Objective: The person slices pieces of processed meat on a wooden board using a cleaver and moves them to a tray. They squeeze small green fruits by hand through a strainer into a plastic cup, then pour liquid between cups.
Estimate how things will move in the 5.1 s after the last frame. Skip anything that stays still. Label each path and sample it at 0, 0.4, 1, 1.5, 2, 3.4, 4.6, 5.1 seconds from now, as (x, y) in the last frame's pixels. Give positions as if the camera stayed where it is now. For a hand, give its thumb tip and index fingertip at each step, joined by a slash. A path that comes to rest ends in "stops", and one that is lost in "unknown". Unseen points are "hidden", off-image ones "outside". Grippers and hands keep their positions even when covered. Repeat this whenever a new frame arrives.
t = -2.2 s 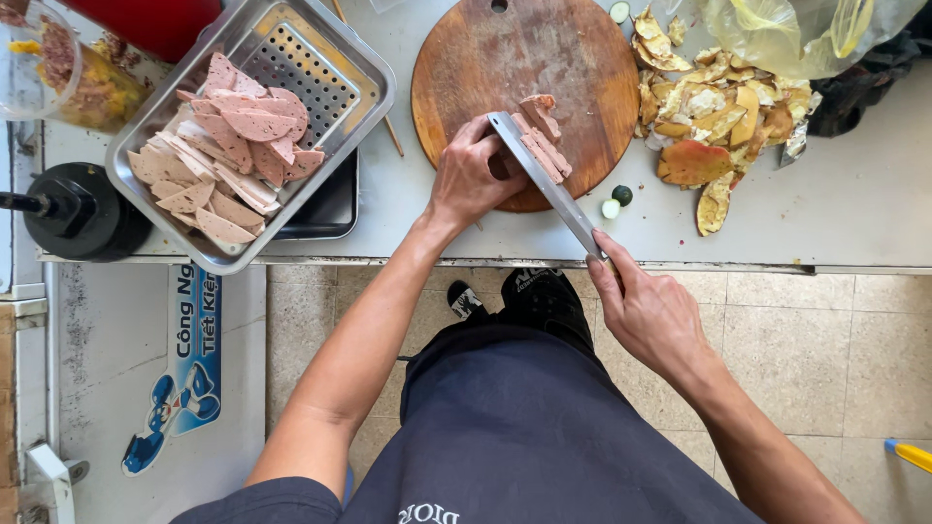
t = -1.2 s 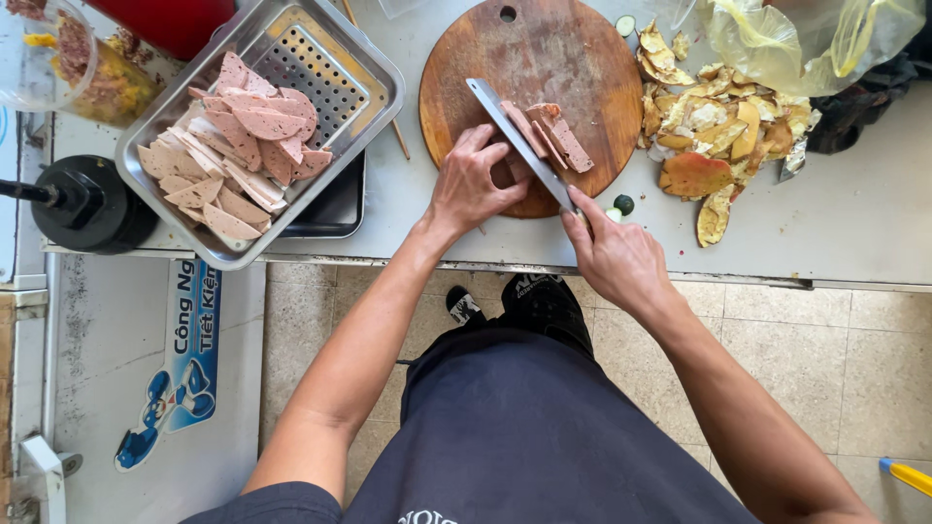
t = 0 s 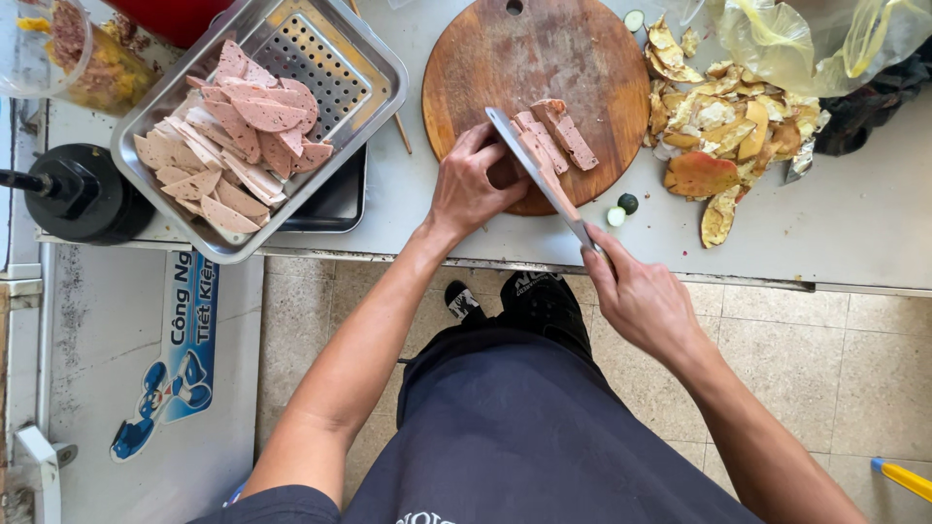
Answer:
cleaver with wooden handle: (553, 194) (551, 179) (537, 164) (557, 207) (552, 183) (546, 188) (539, 173) (540, 183)
right hand: (586, 253)/(589, 223) (588, 239)/(590, 210) (570, 217)/(570, 191) (595, 272)/(598, 242) (592, 242)/(589, 219) (585, 242)/(581, 227) (579, 230)/(575, 220) (581, 235)/(576, 225)

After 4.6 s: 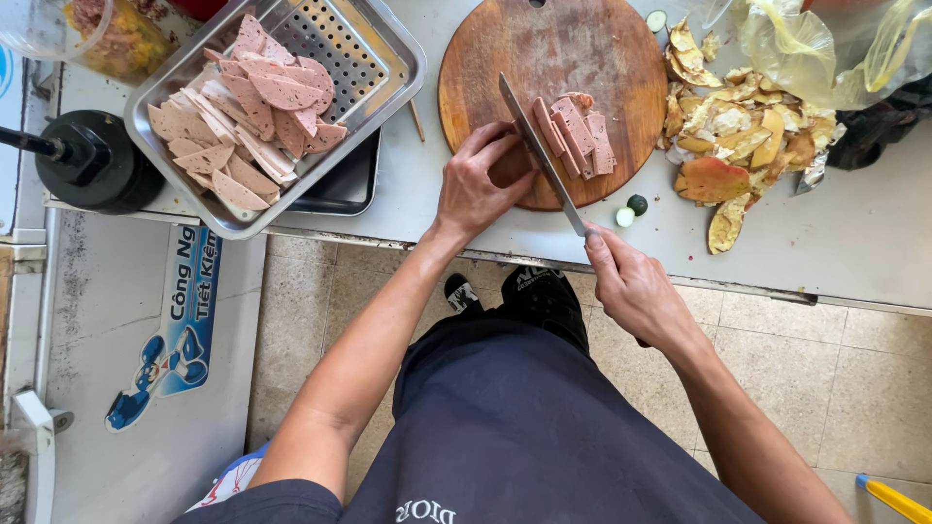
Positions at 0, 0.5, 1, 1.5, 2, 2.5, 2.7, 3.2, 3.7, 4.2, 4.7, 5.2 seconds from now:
cleaver with wooden handle: (555, 178) (556, 187) (556, 189) (555, 192) (551, 179) (585, 190) (597, 176) (598, 224) (602, 224) (660, 207) (597, 213) (533, 194)
pink processed meat slices: (569, 137) (566, 140) (567, 140) (565, 142) (568, 144) (576, 142) (583, 138) (597, 140) (597, 141) (578, 137) (568, 114) (482, 80)
left hand: (533, 176)/(518, 139) (532, 177)/(518, 140) (532, 177)/(518, 136) (529, 177)/(519, 139) (532, 179)/(522, 141) (540, 163)/(524, 131) (535, 131)/(525, 99) (558, 154)/(578, 153) (557, 145)/(561, 150) (533, 88)/(524, 52) (600, 148)/(585, 90) (513, 115)/(510, 59)
right hand: (593, 237)/(587, 227) (594, 243)/(588, 232) (591, 245)/(586, 234) (585, 244)/(581, 232) (577, 232)/(573, 234) (618, 255)/(610, 239) (620, 253)/(638, 220) (604, 271)/(620, 239) (605, 280)/(624, 245) (692, 255)/(665, 272) (625, 252)/(602, 274) (564, 228)/(544, 249)

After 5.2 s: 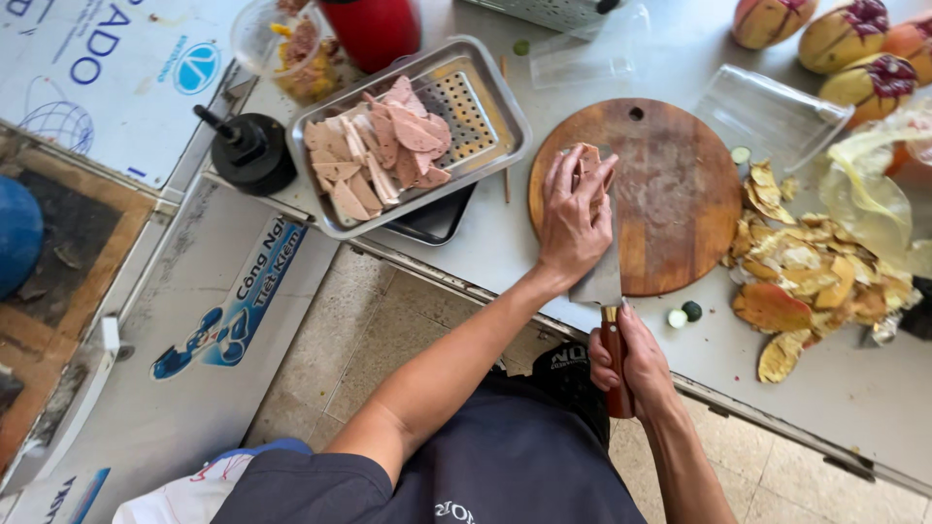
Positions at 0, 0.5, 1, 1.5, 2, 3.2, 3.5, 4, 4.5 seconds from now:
cleaver with wooden handle: (601, 274) (437, 186) (632, 232) (688, 232) (714, 238) stops
pink processed meat slices: (582, 172) (369, 109) (427, 132) stops
dark checked cloth: (917, 313) (917, 313) (917, 313) (917, 313) (917, 313) outside (877, 320) (853, 365) (877, 387)
left hand: (603, 204)/(613, 160) (389, 107)/(376, 74) (456, 116)/(429, 68) (674, 238)/(686, 217) (771, 263)/(791, 239) outside outside outside outside
right hand: (626, 307)/(602, 322) (472, 197)/(467, 238) (648, 274)/(627, 281) (678, 295)/(705, 261) outside outside outside outside outside

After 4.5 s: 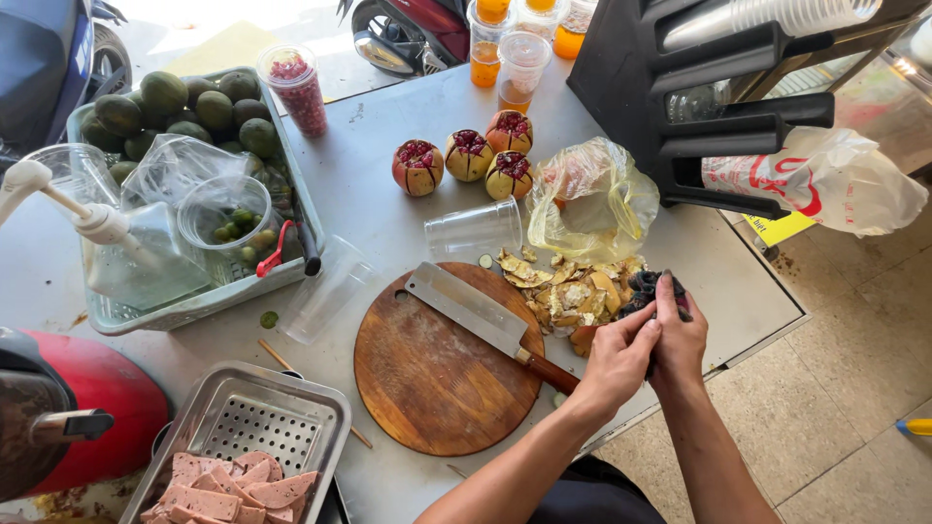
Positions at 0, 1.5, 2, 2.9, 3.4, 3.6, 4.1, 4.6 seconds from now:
dark checked cloth: (651, 300) (669, 276) stops
plastic cup of orange liquid: (520, 71) (551, 52) (467, 324) (420, 322) stops
clear plastic lid: (524, 51) (550, 39) (466, 302) (518, 285) stops
left hand: (657, 324)/(658, 304) (500, 236)/(468, 215) (502, 324)/(440, 290) (456, 351)/(342, 314) (625, 209)/(623, 175) (631, 226)/(633, 198) (637, 253)/(601, 202) (504, 428)/(384, 372)
right hand: (670, 277)/(653, 286) (529, 72)/(556, 1) (455, 371)/(430, 282) (798, 45)/(790, 47) unknown

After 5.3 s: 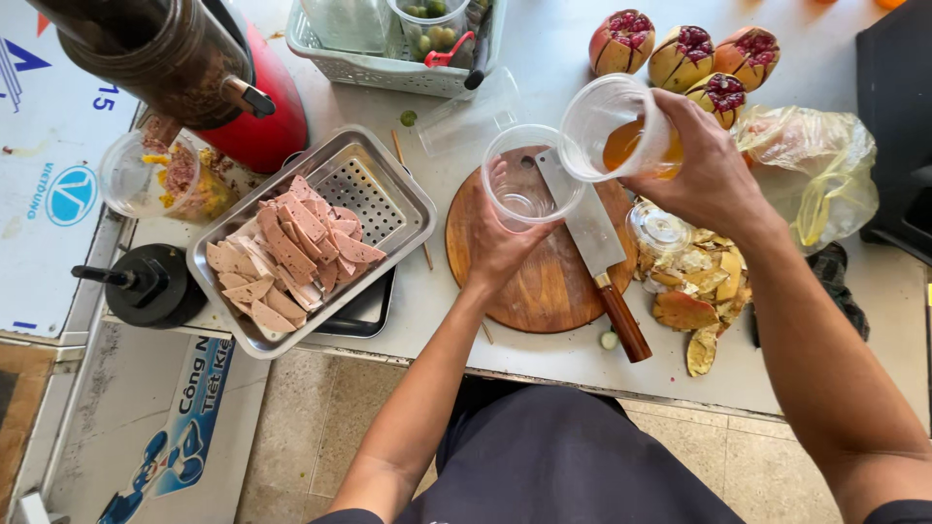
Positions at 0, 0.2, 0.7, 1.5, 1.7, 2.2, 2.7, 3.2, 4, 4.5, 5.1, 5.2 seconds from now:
plastic cup of orange liquid: (620, 134) (640, 143) (634, 147) (657, 158) (658, 159) (645, 169) (642, 160) (637, 154) (675, 170) (739, 194) (780, 213) (787, 213)
large clear plastic cup: (530, 179) (557, 176) (567, 173) (547, 134) (542, 115) (575, 107) (638, 68) (661, 60) (731, 73) (830, 101) (890, 135) (890, 133)
left hand: (563, 222)/(496, 157) (578, 223)/(521, 151) (579, 217)/(527, 145) (573, 182)/(509, 99) (565, 168)/(510, 84) (587, 161)/(540, 62) (584, 113)/(678, 18) (609, 58)/(710, 31) (666, 69)/(784, 58) (758, 87)/(901, 89) (833, 113)/outside (820, 109)/outside
right hand: (621, 184)/(644, 104) (664, 185)/(661, 104) (645, 189)/(661, 106) (627, 212)/(662, 138) (624, 214)/(659, 144) (616, 218)/(649, 154) (614, 210)/(647, 143) (612, 202)/(647, 137) (652, 216)/(686, 155) (708, 235)/(744, 180) (748, 251)/(785, 203) (753, 251)/(788, 204)

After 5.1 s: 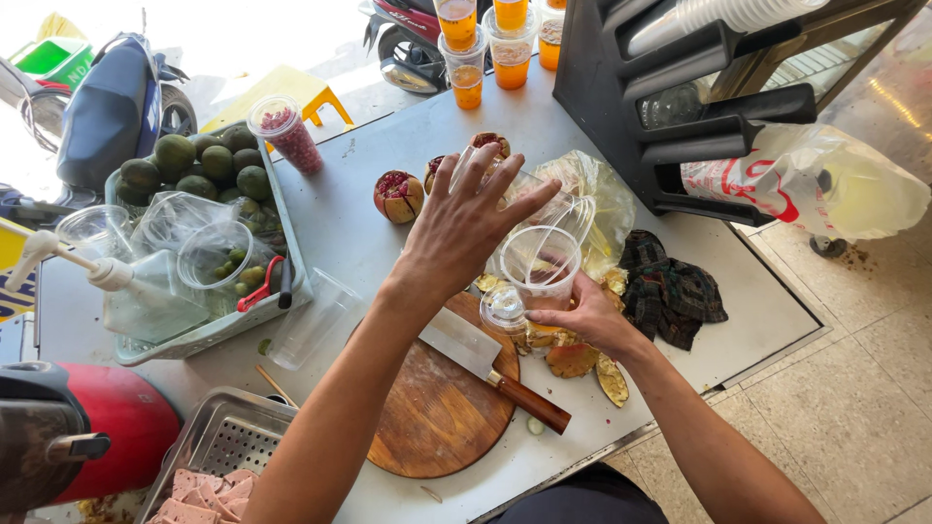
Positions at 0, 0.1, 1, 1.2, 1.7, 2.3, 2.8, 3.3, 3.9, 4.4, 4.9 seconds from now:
plastic cup of orange liquid: (542, 271) (546, 268) (547, 269) (546, 270) (546, 269) (543, 269) (543, 269) (543, 274) (542, 282) (524, 286) (441, 299)
large clear plastic cup: (527, 214) (528, 211) (525, 214) (524, 215) (524, 213) (516, 213) (507, 222) (501, 232) (502, 242) (419, 303) (403, 337)
left hand: (490, 215)/(556, 183) (483, 216)/(551, 181) (486, 232)/(546, 179) (491, 242)/(545, 180) (490, 246)/(545, 179) (490, 250)/(535, 177) (491, 258)/(522, 180) (490, 278)/(500, 190) (495, 283)/(497, 196) (450, 336)/(378, 288) (431, 367)/(355, 336)
right hand: (533, 320)/(543, 258) (536, 317)/(546, 257) (540, 315)/(548, 256) (539, 314)/(548, 256) (539, 315)/(549, 256) (537, 315)/(547, 255) (536, 313)/(543, 256) (539, 321)/(543, 259) (536, 327)/(543, 262) (520, 339)/(524, 268) (469, 334)/(437, 263)

